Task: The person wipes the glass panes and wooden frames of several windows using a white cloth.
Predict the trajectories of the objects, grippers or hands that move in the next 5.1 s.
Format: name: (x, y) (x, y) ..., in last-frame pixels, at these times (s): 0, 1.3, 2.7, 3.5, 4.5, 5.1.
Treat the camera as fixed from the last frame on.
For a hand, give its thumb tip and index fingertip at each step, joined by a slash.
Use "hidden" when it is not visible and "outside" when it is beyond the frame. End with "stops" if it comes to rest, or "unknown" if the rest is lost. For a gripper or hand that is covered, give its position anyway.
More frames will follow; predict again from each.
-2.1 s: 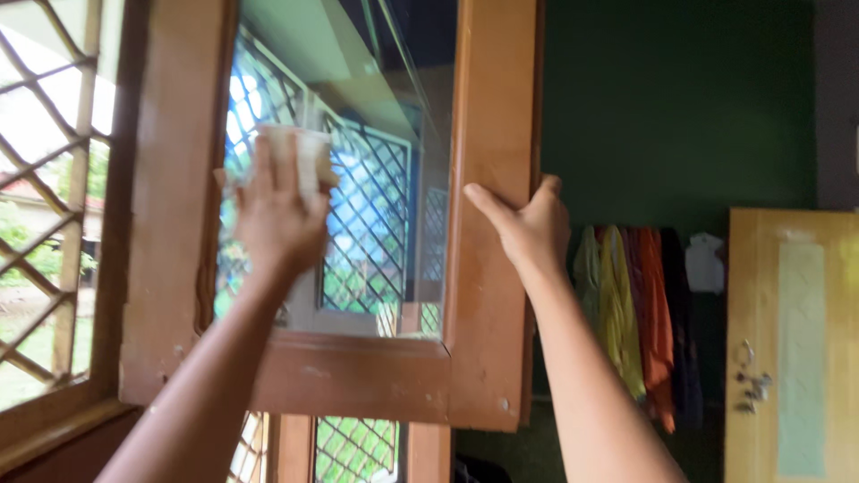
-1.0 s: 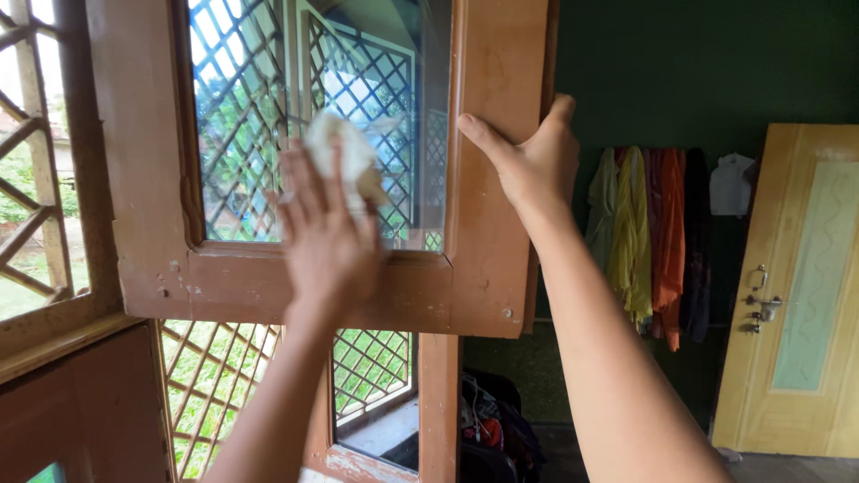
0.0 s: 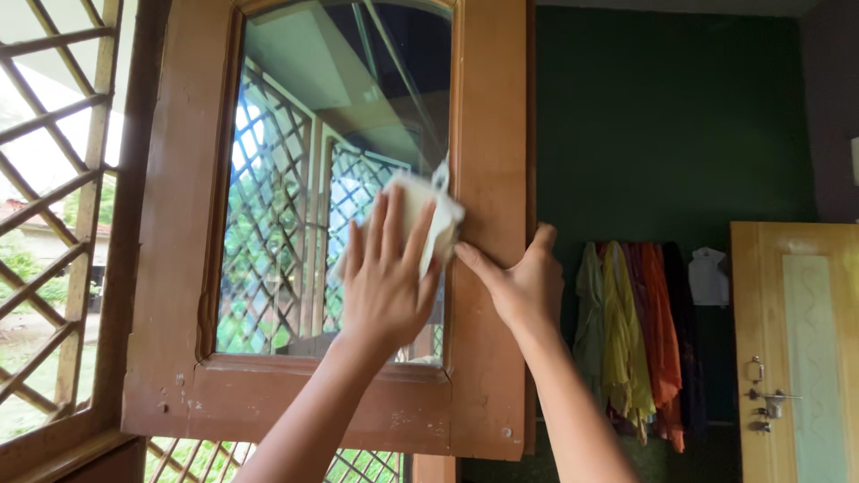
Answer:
white cloth: (419, 217) (359, 44) (310, 79) (412, 152) (284, 299) (352, 381)
wooden window shutter with arched glass pane: (336, 188) (346, 203) (370, 202) (354, 205) (347, 227) (346, 250)
left hand: (432, 258)/(421, 200) (385, 39)/(330, 14) (332, 66)/(311, 69) (447, 155)/(452, 136) (305, 327)/(266, 314) (332, 380)/(354, 357)
right hand: (458, 244)/(522, 230) (449, 185)/(506, 179) (454, 191)/(512, 180) (458, 190)/(518, 178) (466, 179)/(511, 163) (451, 222)/(516, 187)

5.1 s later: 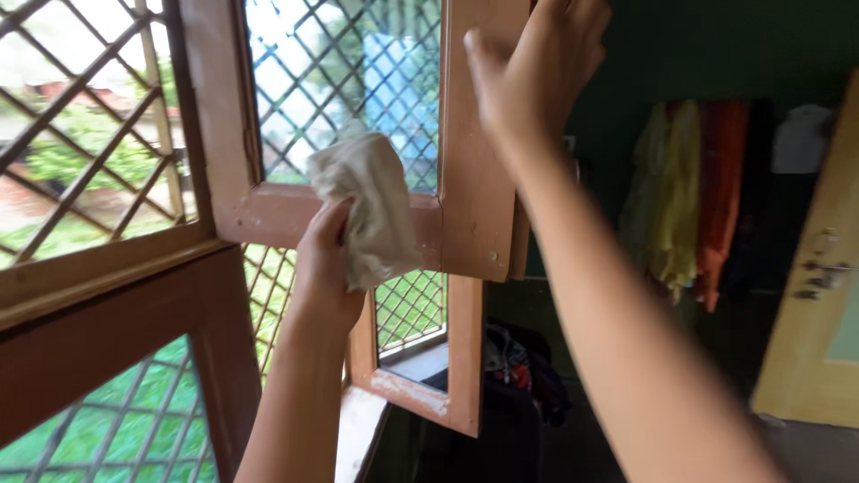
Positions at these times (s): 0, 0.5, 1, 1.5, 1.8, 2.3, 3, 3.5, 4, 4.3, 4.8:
white cloth: (368, 204) (246, 295) outside hidden hidden hidden hidden hidden hidden hidden hidden
wooden window shutter with arched glass pane: (352, 74) (344, 117) (344, 117) (344, 117) hidden hidden hidden hidden hidden hidden hidden
left hand: (348, 199)/(370, 185) (230, 301)/(260, 253) outside unknown
right hand: (463, 39)/outside (225, 406)/(224, 275) outside unknown

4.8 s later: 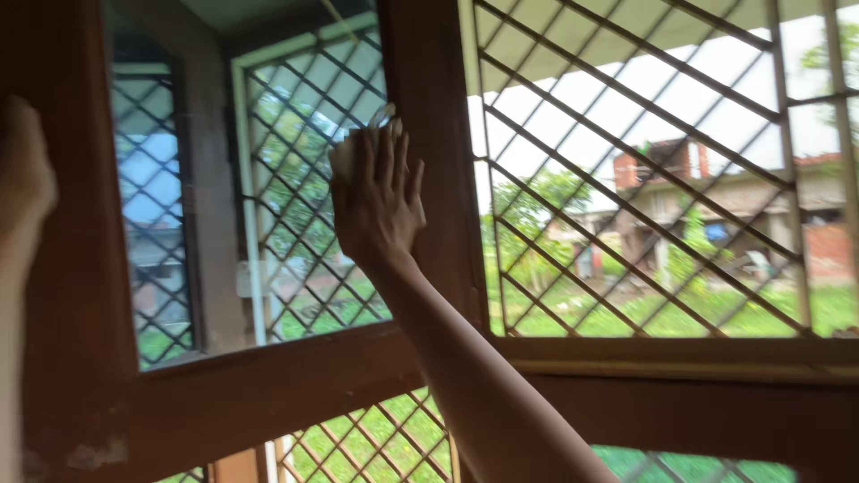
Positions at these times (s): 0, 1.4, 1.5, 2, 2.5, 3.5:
white cloth: (369, 161) (128, 86) (161, 162) (341, 6) outside (123, 17)
wooden window shutter with arched glass pane: (248, 168) (254, 129) (257, 135) (269, 127) (274, 114) (264, 122)
left hand: (57, 128)/outside (38, 78)/outside (36, 87)/outside outside outside outside
right hand: (336, 171)/(360, 125) (122, 132)/(128, 48) (178, 212)/(169, 137) (318, 8)/outside outside (133, 83)/outside

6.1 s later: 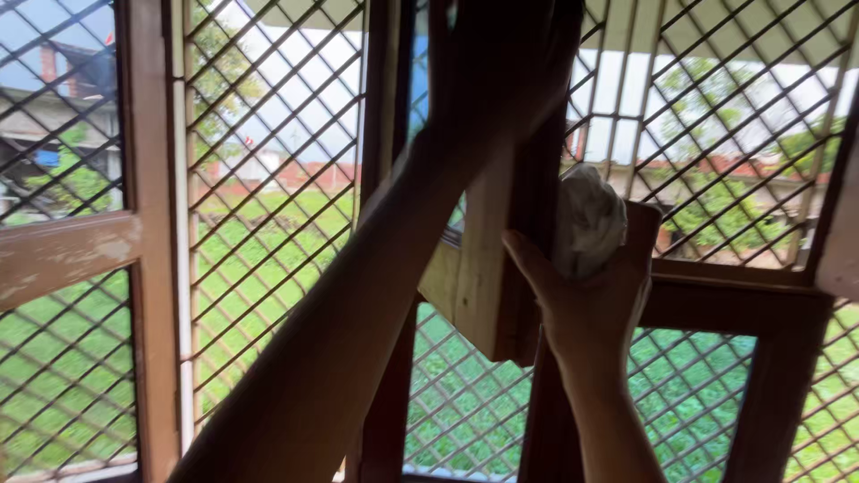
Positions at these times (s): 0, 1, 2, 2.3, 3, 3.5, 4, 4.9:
white cloth: (588, 221) (634, 221) (637, 236) (762, 312) outside outside (687, 242) (628, 254)
wooden window shutter with arched glass pane: (846, 215) (846, 215) (846, 215) (846, 215) (846, 215) outside (762, 154) (706, 133)
wooden window shutter with arched glass pane: (476, 134) (524, 137) (554, 172) (570, 165) (713, 223) stops
left hand: (566, 38)/outside (643, 141)/(616, 100) (647, 149)/(624, 121) (657, 170)/(638, 126) outside outside (679, 189)/(696, 153) (663, 202)/(649, 179)
right hand: (508, 238)/(587, 194) (604, 229)/(639, 211) (611, 238)/(645, 226) (745, 303)/(777, 301) outside outside (666, 230)/(692, 218) (641, 230)/(650, 217)

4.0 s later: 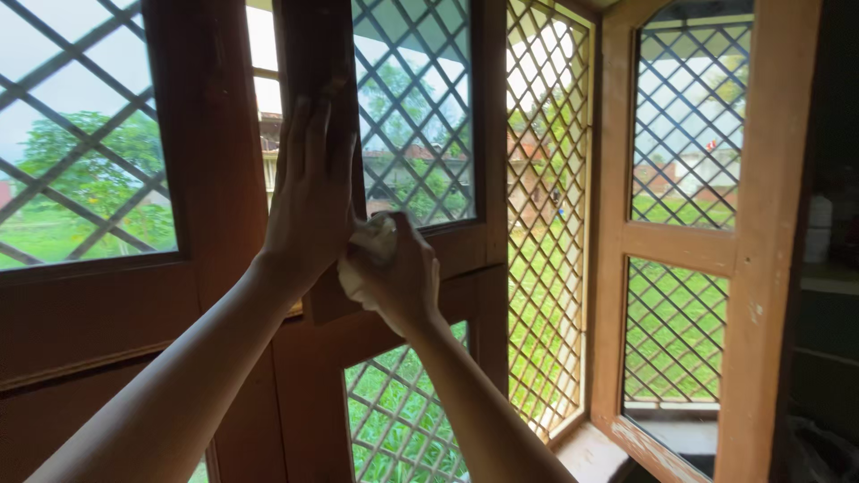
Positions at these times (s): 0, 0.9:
white cloth: (376, 258) (315, 288)
wooden window shutter with arched glass pane: (403, 101) (378, 88)
left hand: (345, 182)/(347, 124) (327, 206)/(301, 172)
right hand: (342, 247)/(375, 221) (322, 249)/(333, 226)

